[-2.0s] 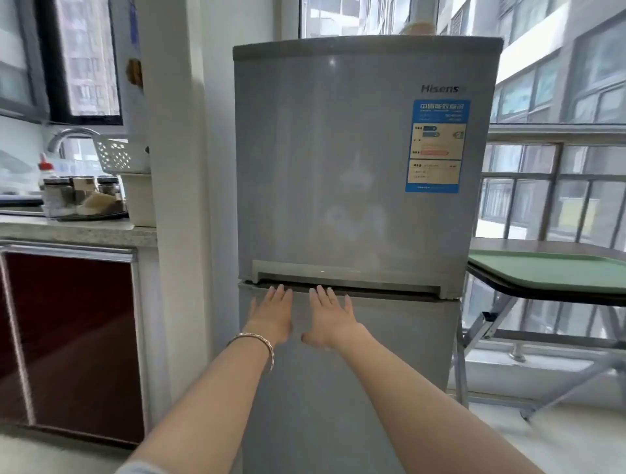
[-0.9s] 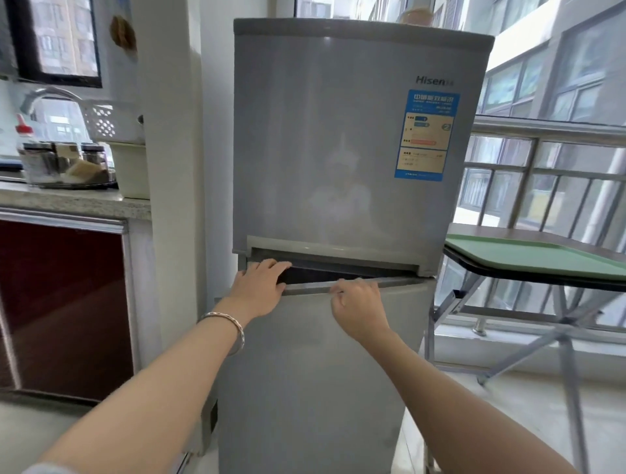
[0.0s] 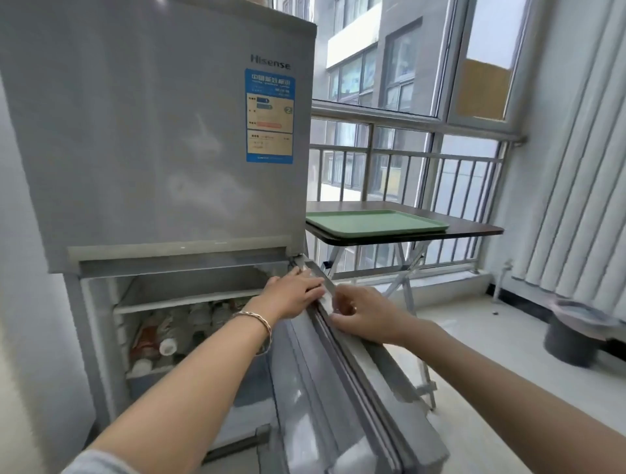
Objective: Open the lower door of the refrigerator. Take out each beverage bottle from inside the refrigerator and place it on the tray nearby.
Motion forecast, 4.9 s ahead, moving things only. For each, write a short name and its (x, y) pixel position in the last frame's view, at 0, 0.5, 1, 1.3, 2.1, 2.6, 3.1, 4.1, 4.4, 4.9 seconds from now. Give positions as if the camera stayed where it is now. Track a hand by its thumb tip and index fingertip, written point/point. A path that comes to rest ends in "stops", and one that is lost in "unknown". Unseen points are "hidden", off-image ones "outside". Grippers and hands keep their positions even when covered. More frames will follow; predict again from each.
gray lower refrigerator door: (342, 401) (388, 391) (393, 391) (397, 388) (366, 361) stops
clear bottle with green neck label: (221, 318) (221, 318) (221, 318) (221, 318) (221, 318) (225, 299) (240, 300) (351, 185) (345, 171) (322, 185)
left hand: (325, 288)/(326, 279) (353, 290)/(352, 270) (345, 288)/(339, 274) (296, 278)/(274, 299) (219, 336)/(224, 339) (226, 337)/(229, 329) (245, 327)/(241, 307) (358, 186)/(334, 162) (337, 180)/(321, 188) (316, 192)/(311, 200)
right hand: (329, 316)/(336, 315) (373, 316)/(381, 279) (365, 287)/(381, 283) (315, 283)/(323, 280) (235, 341)/(241, 333) (239, 328)/(253, 322) (249, 314)/(247, 294) (325, 223)/(333, 204) (324, 205)/(332, 197) (317, 216)/(326, 213)

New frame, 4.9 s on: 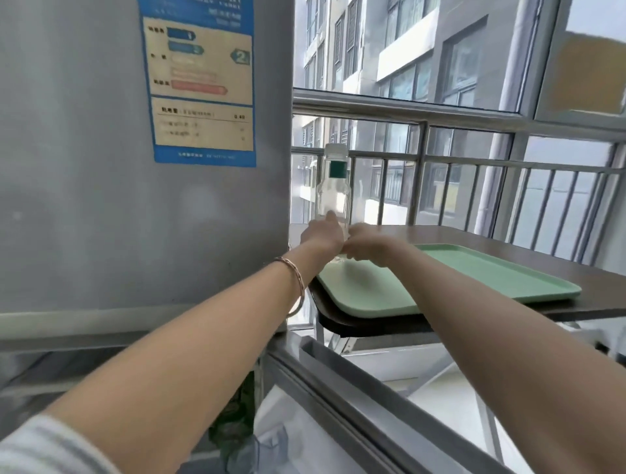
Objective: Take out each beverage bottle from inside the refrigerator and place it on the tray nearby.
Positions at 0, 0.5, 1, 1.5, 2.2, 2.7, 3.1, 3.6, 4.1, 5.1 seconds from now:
red-capped water bottle: (178, 402) (178, 402) (178, 402) (178, 402) (176, 400) (115, 440) (132, 446) (400, 175) (380, 201) (369, 196)
left hand: (325, 214)/(321, 227) (329, 211)/(322, 248) (180, 382)/(166, 421) (153, 440)/(153, 443) (187, 418)/(179, 432) (90, 423)/(92, 431) (184, 280)/(125, 299) (361, 162)/(351, 176) (376, 222)/(377, 232) (320, 234)/(319, 208)
right hand: (326, 255)/(343, 248) (327, 246)/(325, 264) (163, 453)/(187, 436) (168, 449)/(175, 441) (177, 441)/(213, 384) outside/(140, 446) outside/(146, 408) (370, 210)/(401, 190) (365, 226)/(381, 209) (351, 243)/(350, 214)

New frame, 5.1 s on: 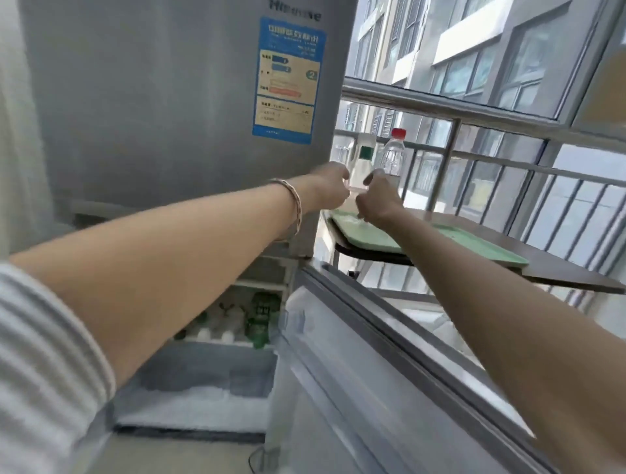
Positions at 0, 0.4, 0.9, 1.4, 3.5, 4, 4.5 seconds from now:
green-capped water bottle with green label: (209, 299) (209, 299) (209, 299) (206, 296) (418, 182) (415, 187) (415, 187)
left hand: (346, 190)/(348, 176) (226, 279)/(221, 286) (200, 316)/(199, 319) (202, 301)/(203, 307) (414, 198)/(413, 212) (369, 195)/(363, 209) (201, 300)/(196, 313)
right hand: (365, 201)/(368, 183) (230, 295)/(229, 291) (219, 327)/(217, 328) (223, 330)/(226, 320) (412, 218)/(415, 212) (362, 208)/(361, 216) (193, 312)/(200, 314)

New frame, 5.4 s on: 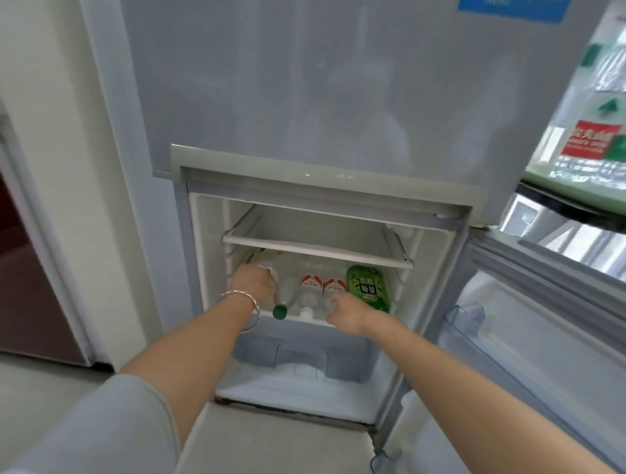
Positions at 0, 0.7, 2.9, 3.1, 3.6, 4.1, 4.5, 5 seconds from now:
white-capped bottle with pale yellow label: (264, 266) (481, 213) outside stops
large green tea bottle: (368, 288) (368, 288) (368, 288) (368, 288) (366, 291) (370, 294) (371, 323) (504, 213)
left hand: (264, 289)/(264, 287) (617, 54)/(519, 108) (514, 188)/(498, 224) (384, 258)/(375, 275) (342, 301)/(339, 305) (335, 308)/(334, 308) (369, 321)/(358, 275) (623, 201)/(584, 163)
right hand: (329, 316)/(323, 315) (496, 306)/(450, 245) (472, 226)/(462, 231) (380, 277)/(378, 275) (358, 320)/(367, 314) (372, 315)/(375, 300) (376, 273)/(371, 245) outside

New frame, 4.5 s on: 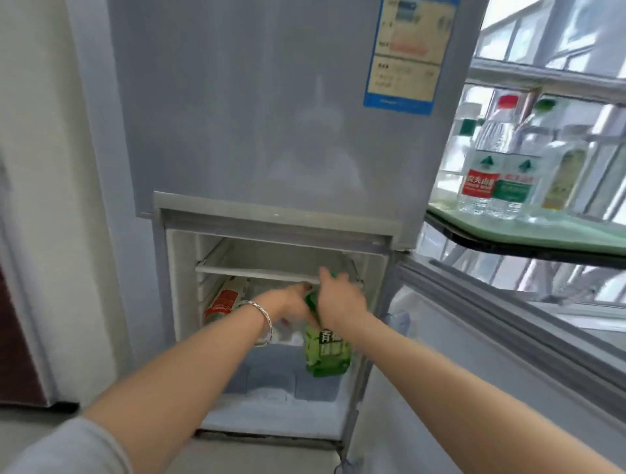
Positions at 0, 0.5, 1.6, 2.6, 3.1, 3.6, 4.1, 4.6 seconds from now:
large green tea bottle: (327, 337) (419, 245) (480, 163) (478, 167) stops
white-capped water bottle with red and white label: (301, 318) (301, 318) (301, 318) (301, 318) (299, 315) (306, 309) (342, 284) (550, 125)
left hand: (322, 333)/(315, 296) (439, 236)/(432, 211) (479, 171)/(451, 139) (302, 330)/(290, 335) (309, 334)/(305, 347) (297, 288)/(289, 296) (392, 194)/(361, 207) (622, 80)/(537, 137)
right hand: (326, 292)/(323, 269) (467, 175)/(477, 161) (469, 190)/(475, 185) (310, 330)/(308, 327) (313, 343)/(318, 338) (308, 346)/(318, 322) (323, 323)/(358, 294) (559, 174)/(577, 156)

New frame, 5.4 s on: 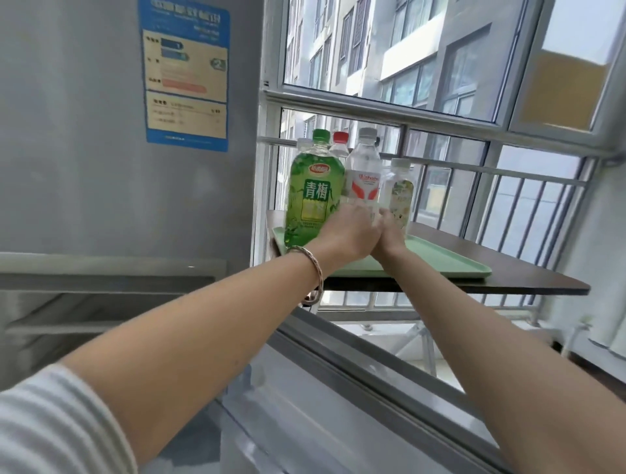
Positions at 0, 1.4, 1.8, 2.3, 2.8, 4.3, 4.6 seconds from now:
white-capped water bottle with red and white label: hidden (147, 368) (149, 366) (208, 271) (398, 181) hidden hidden
left hand: (379, 214)/(370, 219) (134, 394)/(136, 388) (139, 331)/(123, 345) (258, 169)/(194, 183) (398, 191)/(389, 208) (74, 395)/(73, 400) (87, 404)/(92, 399)
right hand: (372, 218)/(370, 218) (161, 401)/(164, 392) (136, 413)/(146, 392) (169, 329)/(223, 298) (402, 202)/(419, 198) (96, 391)/(83, 405) (102, 407)/(109, 397)

